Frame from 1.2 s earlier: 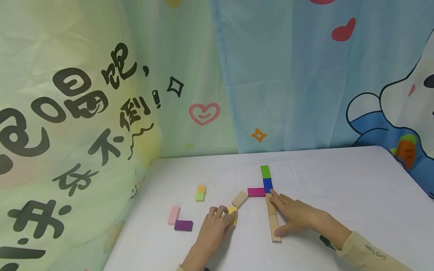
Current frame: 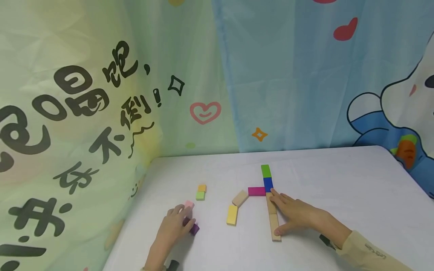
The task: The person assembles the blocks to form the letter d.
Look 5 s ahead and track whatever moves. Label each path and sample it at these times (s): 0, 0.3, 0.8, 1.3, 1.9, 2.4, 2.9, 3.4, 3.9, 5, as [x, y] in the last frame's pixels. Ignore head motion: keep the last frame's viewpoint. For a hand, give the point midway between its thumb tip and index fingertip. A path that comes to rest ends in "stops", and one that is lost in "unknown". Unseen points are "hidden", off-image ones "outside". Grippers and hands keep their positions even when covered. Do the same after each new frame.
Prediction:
light pink rectangular block: [186, 209] [197, 216] [209, 229] [222, 238] [239, 237] stops
purple rectangular block: [192, 227] [198, 236] hidden hidden [197, 249] [197, 249] [197, 249] [198, 248] hidden [257, 249]
left hand: [199, 213] [208, 220] [220, 237] [232, 248] [248, 248] [247, 248] [243, 245] [214, 256] unknown

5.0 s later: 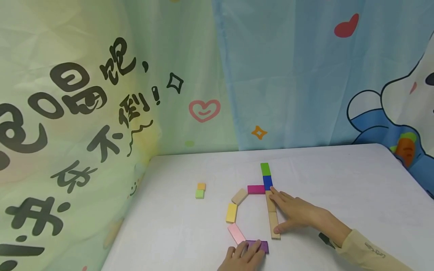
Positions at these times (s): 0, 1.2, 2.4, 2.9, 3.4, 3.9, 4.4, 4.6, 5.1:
small orange square block: [201, 186] [201, 186] [178, 205] [206, 217] [238, 232] [277, 249] [275, 245] stops
left hand: [274, 264] [259, 242] [188, 211] unknown

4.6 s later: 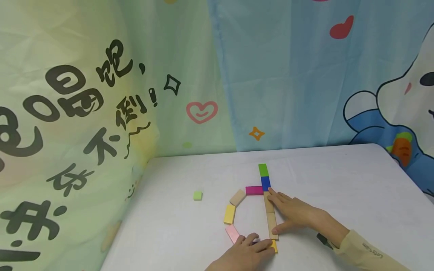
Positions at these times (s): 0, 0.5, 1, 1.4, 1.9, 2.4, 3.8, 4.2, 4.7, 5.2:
small light green square block: [197, 196] [197, 196] [197, 196] [197, 196] [197, 196] [198, 195] [286, 266] [284, 248] [281, 247] [279, 246]
left hand: [278, 264] [277, 263] [275, 264] [273, 263] [262, 241] [206, 201] outside [288, 268] [284, 263] [283, 262]

